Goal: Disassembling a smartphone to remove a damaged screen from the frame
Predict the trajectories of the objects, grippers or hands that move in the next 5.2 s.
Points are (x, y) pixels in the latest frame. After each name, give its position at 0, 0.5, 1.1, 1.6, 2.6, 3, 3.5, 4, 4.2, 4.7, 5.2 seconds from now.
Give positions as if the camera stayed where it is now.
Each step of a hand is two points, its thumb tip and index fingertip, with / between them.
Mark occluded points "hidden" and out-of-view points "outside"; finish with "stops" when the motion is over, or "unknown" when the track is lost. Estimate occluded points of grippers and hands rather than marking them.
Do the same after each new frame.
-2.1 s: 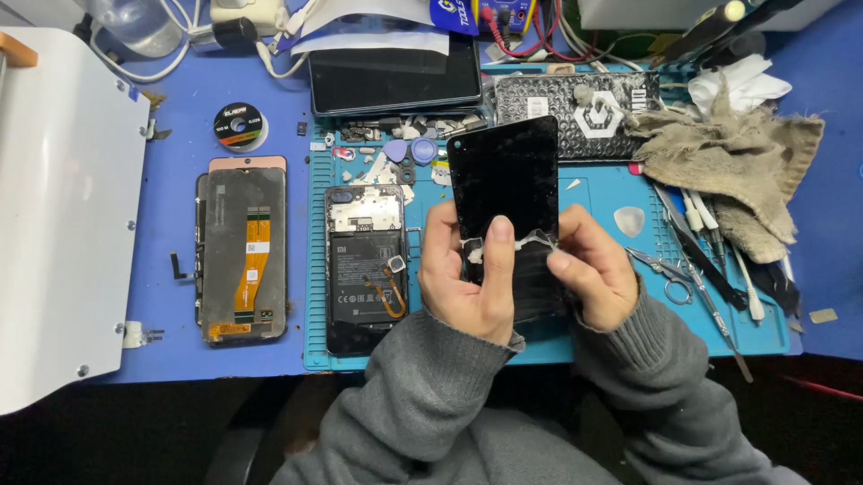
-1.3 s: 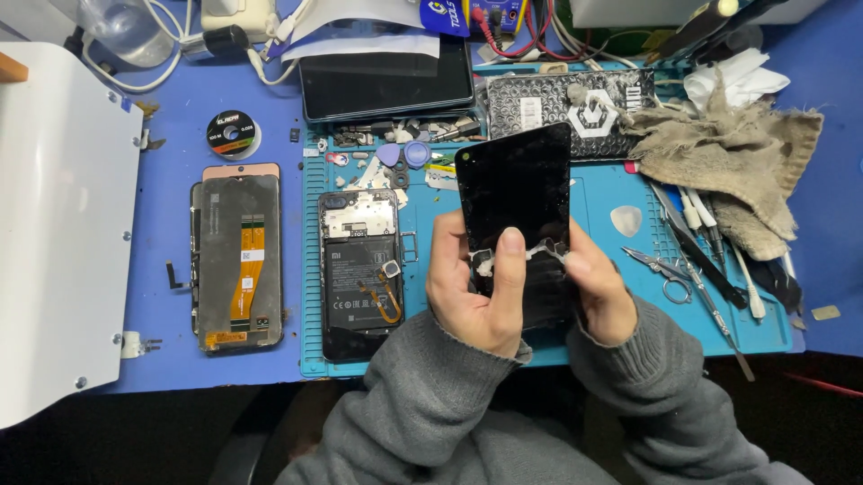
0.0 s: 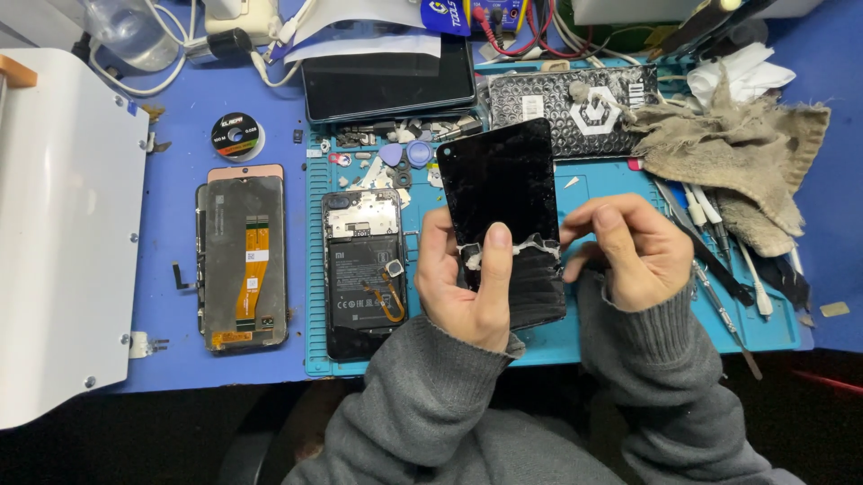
black smartphone with damaged screen: (506, 229) (529, 240) (551, 241) (551, 236) (544, 232) (543, 232) (566, 213) (561, 220) (560, 223) (563, 224) (568, 224)
left hand: (497, 224)/(489, 224) (522, 251)/(509, 245) (554, 255)/(533, 208) (556, 280)/(528, 195) (542, 265)/(516, 182) (537, 265)/(514, 191) (550, 251)/(527, 229) (544, 256)/(538, 241) (542, 259)/(534, 239) (536, 260)/(544, 221) (562, 268)/(550, 227)
right hand: (604, 208)/(578, 216) (546, 242)/(510, 243) (576, 248)/(550, 203) (572, 232)/(545, 211) (572, 231)/(544, 200) (581, 238)/(547, 196) (629, 230)/(588, 182) (592, 222)/(566, 234) (596, 227)/(569, 239) (603, 228)/(569, 235) (601, 228)/(558, 223)

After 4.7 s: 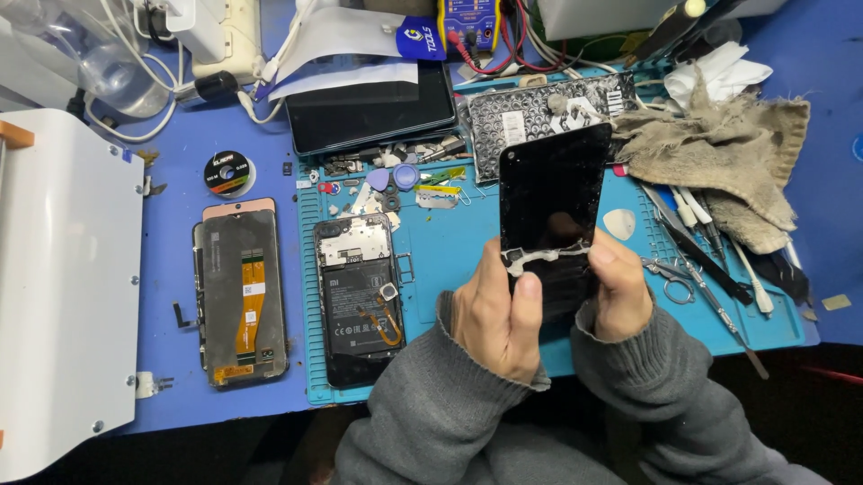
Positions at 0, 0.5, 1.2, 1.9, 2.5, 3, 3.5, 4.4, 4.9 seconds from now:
left hand: (522, 279)/(528, 239) (548, 286)/(536, 243) (556, 294)/(517, 231) (564, 297)/(516, 229) (565, 295)/(503, 225) (542, 282)/(509, 225) (508, 261)/(509, 263) (510, 270)/(512, 272) (511, 272)/(513, 273)
right hand: (592, 239)/(559, 248) (589, 239)/(547, 236) (565, 236)/(555, 245) (572, 243)/(543, 215) (570, 235)/(541, 211) (570, 256)/(542, 193) (578, 244)/(537, 232) (556, 248)/(547, 279) (553, 241)/(547, 270)

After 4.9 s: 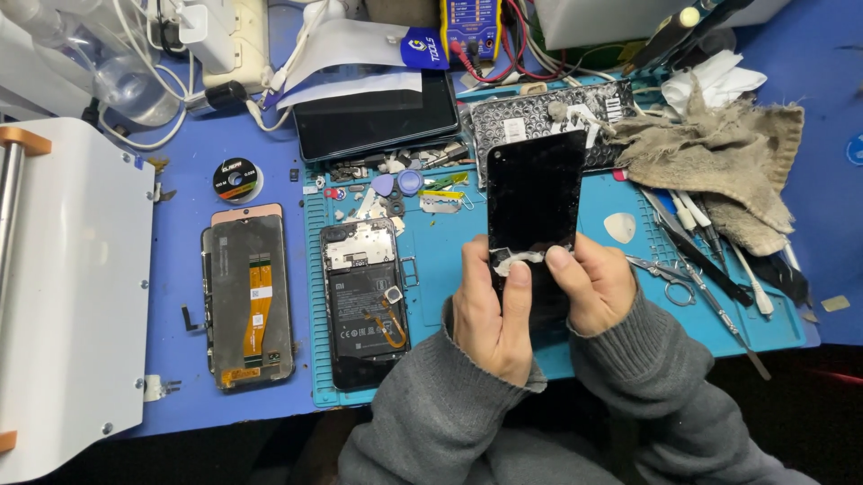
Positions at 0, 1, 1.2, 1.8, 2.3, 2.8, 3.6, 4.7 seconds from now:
black smartphone with damaged screen: (533, 238) (519, 266) (502, 255) (494, 240) (510, 250) (513, 253) (522, 251) (545, 264)
left hand: (513, 272)/(515, 273) (496, 255)/(505, 249) (471, 248)/(481, 245) (526, 251)/(495, 228) (538, 278)/(476, 226) (522, 267)/(478, 226) (554, 283)/(504, 244) (528, 273)/(502, 227)
right hand: (553, 242)/(548, 271) (565, 271)/(534, 274) (576, 248)/(538, 278) (540, 283)/(534, 296) (555, 288)/(526, 251) (556, 293)/(527, 251) (563, 290)/(542, 293) (571, 245)/(568, 278)

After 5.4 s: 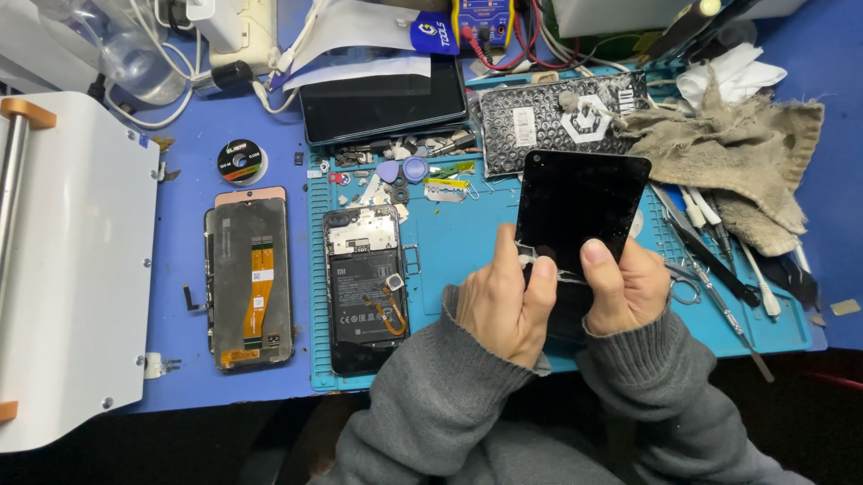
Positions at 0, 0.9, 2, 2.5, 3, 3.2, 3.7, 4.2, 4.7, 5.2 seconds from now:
left hand: (542, 261)/(523, 231) (532, 275)/(535, 231) (539, 257)/(528, 287) (539, 275)/(534, 236) (521, 255)/(527, 277) (511, 260)/(539, 223) (527, 256)/(524, 288) (530, 258)/(538, 258) (528, 253)/(520, 286) (533, 253)/(536, 279)
right hand: (597, 243)/(588, 274) (597, 238)/(587, 267) (606, 240)/(596, 263) (609, 236)/(593, 231) (609, 240)/(596, 263) (607, 236)/(596, 209) (612, 241)/(598, 268) (601, 244)/(589, 224) (605, 242)/(597, 255) (614, 238)/(597, 253)

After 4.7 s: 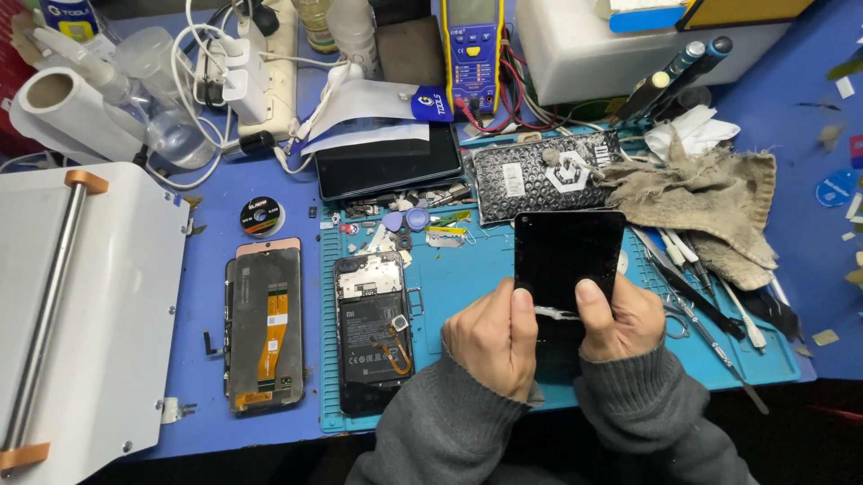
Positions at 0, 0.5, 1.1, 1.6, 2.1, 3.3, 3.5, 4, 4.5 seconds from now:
black smartphone with damaged screen: (562, 292) (569, 290) (568, 292) (562, 295) (577, 289) (575, 289) (585, 286) (579, 291) (578, 290)
left hand: (518, 294)/(514, 324) (522, 293)/(528, 317) (541, 298)/(519, 320) (512, 300)/(512, 332) (520, 297)/(525, 321) (527, 294)/(516, 331) (516, 302)/(527, 322) (523, 302)/(527, 313) (523, 299)/(534, 308)
right hand: (591, 282)/(586, 294) (597, 278)/(585, 292) (597, 280)/(588, 302) (596, 285)/(585, 298) (610, 273)/(598, 294) (606, 281)/(597, 263) (619, 279)/(625, 238) (608, 283)/(599, 258) (607, 279)/(596, 276)

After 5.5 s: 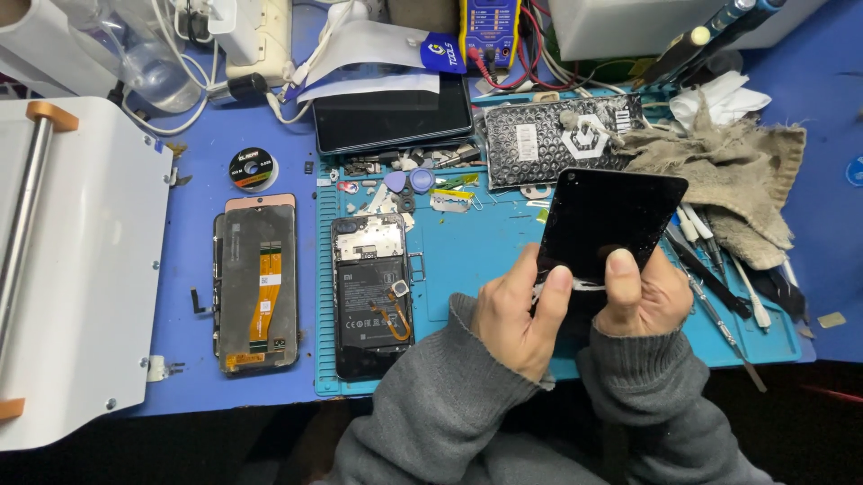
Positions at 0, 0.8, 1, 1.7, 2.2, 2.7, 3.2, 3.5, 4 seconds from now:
left hand: (556, 279)/(547, 244) (557, 280)/(556, 252) (535, 279)/(550, 244) (535, 298)/(572, 247) (539, 265)/(542, 293) (560, 264)/(543, 297) (550, 269)/(547, 290) (557, 261)/(564, 293) (558, 262)/(563, 275)
right hand: (623, 258)/(608, 269) (617, 259)/(602, 270) (617, 263)/(604, 270) (614, 258)/(600, 264) (623, 254)/(608, 259) (621, 250)/(608, 234) (612, 255)/(597, 246) (628, 240)/(610, 255) (622, 250)/(590, 254)

